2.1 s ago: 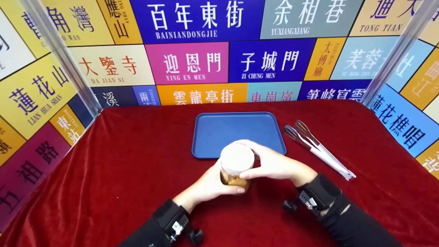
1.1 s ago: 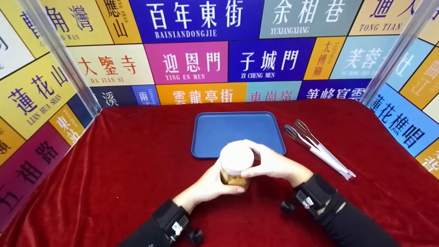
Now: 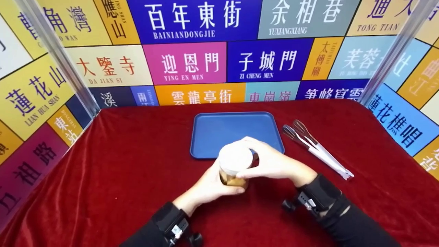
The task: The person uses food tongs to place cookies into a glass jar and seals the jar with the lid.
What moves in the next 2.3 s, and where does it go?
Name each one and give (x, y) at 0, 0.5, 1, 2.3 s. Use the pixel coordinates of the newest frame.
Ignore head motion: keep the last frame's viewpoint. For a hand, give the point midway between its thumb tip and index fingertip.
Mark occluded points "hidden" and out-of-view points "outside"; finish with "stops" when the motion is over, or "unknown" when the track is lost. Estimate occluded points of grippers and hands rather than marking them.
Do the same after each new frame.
clear cookie jar: (234, 175) (227, 167) (200, 143) (167, 125)
white jar lid: (235, 158) (226, 148) (197, 125) (163, 110)
left hand: (245, 167) (238, 160) (212, 138) (174, 120)
right hand: (238, 159) (245, 144) (252, 138) unknown

